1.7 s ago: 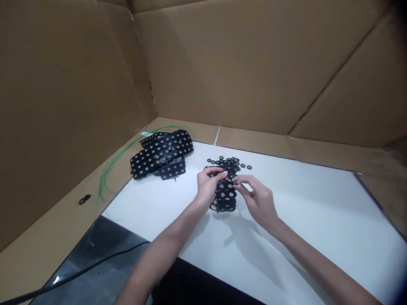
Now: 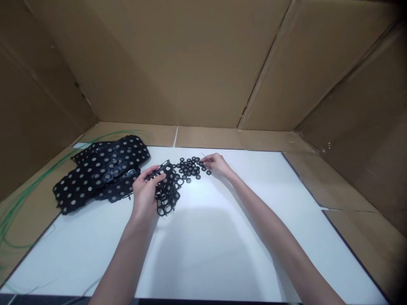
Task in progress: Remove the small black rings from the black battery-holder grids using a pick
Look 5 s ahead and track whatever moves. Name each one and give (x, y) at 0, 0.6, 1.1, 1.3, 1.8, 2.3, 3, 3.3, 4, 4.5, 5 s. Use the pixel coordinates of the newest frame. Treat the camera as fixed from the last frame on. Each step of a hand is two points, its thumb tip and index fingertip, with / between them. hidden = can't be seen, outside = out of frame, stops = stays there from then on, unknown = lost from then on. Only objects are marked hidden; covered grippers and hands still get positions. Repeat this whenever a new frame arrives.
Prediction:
black ring-holder grid: (167, 189) (166, 190) (167, 191) (167, 191) (158, 182) (154, 183) (182, 191) (185, 202) (184, 202) (186, 196) (176, 186)
slim metal pick: (206, 158) (210, 158) (217, 151) (218, 155) (218, 156) (207, 161) (216, 178) (199, 195) (198, 198) (207, 187) (204, 169)
small black ring: hidden hidden hidden hidden hidden hidden hidden hidden hidden (198, 183) (194, 165)
left hand: (167, 175)/(159, 166) (167, 175)/(161, 166) (168, 177)/(162, 166) (165, 176)/(162, 166) (148, 175)/(147, 165) (137, 177)/(135, 168) (182, 179)/(179, 165) (190, 182)/(188, 173) (194, 185)/(188, 176) (183, 176)/(178, 170) (180, 175)/(175, 168)
right hand: (204, 164)/(200, 163) (204, 163)/(201, 162) (213, 157)/(210, 154) (215, 160)/(214, 162) (213, 163)/(212, 165) (200, 168)/(203, 173) (203, 175)/(198, 173) (199, 189)/(190, 186) (197, 190)/(194, 191) (208, 182)/(207, 183) (196, 168)/(193, 166)

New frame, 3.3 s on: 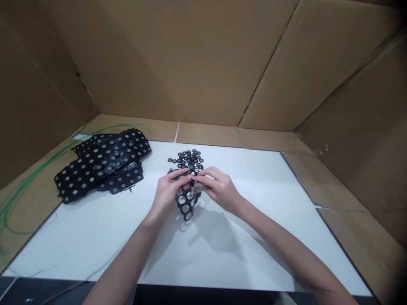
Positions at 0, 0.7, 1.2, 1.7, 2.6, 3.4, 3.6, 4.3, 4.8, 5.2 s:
black ring-holder grid: (186, 195) (185, 195) (187, 189) (178, 179) (178, 187) (168, 181) (172, 182) (176, 187) (173, 184) (174, 181)
slim metal pick: (200, 189) (199, 191) (209, 181) (205, 165) (196, 187) (223, 169) (223, 169) (201, 184) (192, 197) (218, 168)
small black ring: hidden hidden (200, 177) (195, 160) hidden hidden hidden hidden hidden hidden
left hand: (192, 176)/(190, 168) (195, 179)/(190, 171) (185, 170)/(179, 165) (182, 169)/(177, 162) (189, 175)/(181, 169) (171, 167)/(163, 162) (177, 169)/(170, 162) (187, 176)/(180, 161) (186, 179)/(177, 162) (178, 172)/(167, 157)
right hand: (200, 183)/(191, 179) (198, 184)/(195, 185) (209, 176)/(208, 178) (197, 163)/(194, 162) (194, 181)/(189, 179) (207, 164)/(209, 164) (206, 164)/(206, 166) (192, 182)/(186, 179) (193, 185)/(189, 188) (204, 162)/(207, 165)

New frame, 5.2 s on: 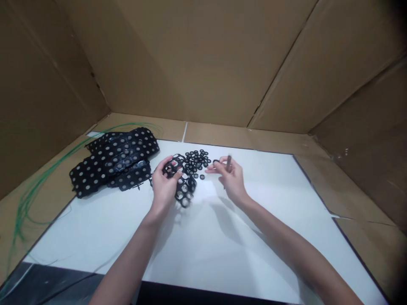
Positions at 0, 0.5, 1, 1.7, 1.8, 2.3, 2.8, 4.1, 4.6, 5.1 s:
black ring-holder grid: (182, 180) (186, 186) (183, 186) (182, 187) (183, 189) (183, 187) stops
slim metal pick: (228, 169) (217, 165) (211, 179) (202, 191) (201, 192) (217, 175) (229, 171) (220, 169) (219, 179) (212, 199)
small black ring: hidden hidden hidden hidden hidden (199, 175) (214, 163) hidden hidden hidden
left hand: (186, 172)/(175, 157) (188, 173)/(183, 160) (195, 175)/(186, 163) (193, 176)/(186, 164) (194, 178)/(187, 165) (187, 172)/(177, 160) (183, 168)/(176, 159) (190, 179)/(184, 163) (194, 177)/(182, 161) (198, 182)/(189, 166)
right hand: (213, 163)/(216, 166) (208, 165)/(206, 166) (198, 179)/(195, 177) (204, 181)/(193, 180) (203, 183)/(194, 182) (200, 174)/(203, 176) (216, 162)/(216, 165) (208, 173)/(202, 166) (204, 177)/(202, 169) (204, 187)/(199, 185)

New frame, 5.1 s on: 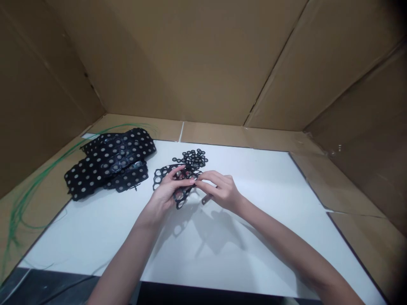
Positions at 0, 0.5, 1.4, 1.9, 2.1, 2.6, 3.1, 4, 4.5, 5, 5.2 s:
black ring-holder grid: (179, 184) (176, 180) (186, 183) (185, 185) (188, 186) (187, 186) (189, 186) (186, 185) (188, 188) (191, 191) (192, 191)
slim metal pick: (209, 197) (230, 170) (225, 176) (210, 186) (212, 187) (212, 190) (211, 195) (250, 160) (212, 193) (213, 196) (213, 198)
small black disc: hidden (217, 162) (255, 169) stops
left hand: (194, 181)/(185, 165) (185, 171)/(174, 160) (187, 171)/(184, 166) (197, 177)/(189, 165) (202, 183)/(190, 165) (199, 178)/(191, 165) (199, 178)/(191, 168) (188, 177)/(186, 166) (194, 182)/(191, 165) (197, 181)/(196, 170) (198, 181)/(197, 176)
right hand: (200, 186)/(196, 184) (219, 163)/(218, 164) (218, 168)/(212, 167) (201, 180)/(198, 177) (202, 179)/(199, 178) (202, 182)/(198, 179) (203, 187)/(199, 186) (242, 160)/(241, 160) (201, 185)/(195, 183) (203, 186)/(199, 181) (201, 188)/(200, 184)

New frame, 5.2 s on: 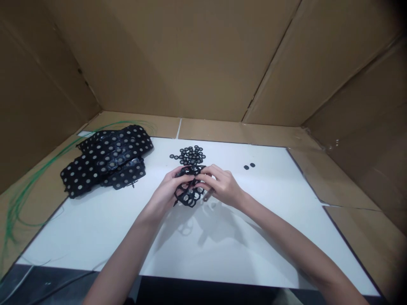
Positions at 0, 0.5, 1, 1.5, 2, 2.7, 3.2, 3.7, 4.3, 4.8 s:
black ring-holder grid: (189, 187) (190, 187) (182, 175) (182, 177) (183, 178) (184, 182) (186, 184) (180, 175) (182, 175) (179, 180)
slim metal pick: (210, 193) (207, 197) (246, 165) (232, 164) (211, 169) (205, 181) (207, 190) (238, 157) (233, 161) (222, 160)
small black ring: hidden hidden (220, 164) (210, 159) hidden hidden hidden hidden hidden hidden
small black ring: hidden hidden hidden hidden hidden hidden (194, 175) (217, 151) (211, 153) hidden
left hand: (195, 177)/(194, 172) (197, 179)/(192, 166) (179, 166)/(175, 160) (181, 169)/(180, 160) (187, 168)/(181, 161) (189, 172)/(187, 172) (194, 177)/(187, 171) (174, 165)/(169, 162) (174, 165)/(171, 163) (166, 155)/(169, 154)
right hand: (198, 184)/(197, 180) (200, 182)/(198, 183) (219, 164)/(219, 160) (216, 155)/(210, 157) (195, 172)/(195, 165) (198, 174)/(189, 173) (201, 177)/(194, 179) (214, 153)/(217, 153) (217, 158)/(212, 151) (206, 162)/(200, 154)

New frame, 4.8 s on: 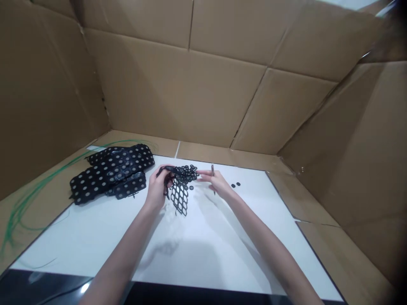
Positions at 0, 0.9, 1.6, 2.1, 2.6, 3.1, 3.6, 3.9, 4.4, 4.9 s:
black ring-holder grid: (177, 191) (272, 180) (264, 182) stops
slim metal pick: (213, 177) hidden (219, 196) (176, 186) (130, 164) (182, 172) (187, 163) (189, 165) (164, 158) (158, 158)
small black ring: hidden hidden hidden hidden hidden (157, 171) (164, 171) (169, 174) hidden hidden
left hand: (171, 169)/(173, 168) (200, 189)/(199, 182) (120, 177)/(109, 167) (124, 179)/(115, 168) (113, 182)/(113, 179) (160, 174)/(157, 169) (162, 172)/(164, 171) (168, 174)/(169, 175) (124, 156)/(122, 151) (130, 164)/(124, 154)
right hand: (200, 178)/(195, 171) (276, 181)/(275, 179) (217, 198)/(217, 201) (174, 189)/(176, 191) (125, 167)/(127, 164) (179, 175)/(176, 174) (175, 172)/(173, 170) (178, 173)/(176, 170) (157, 164)/(155, 161) (155, 161)/(155, 160)

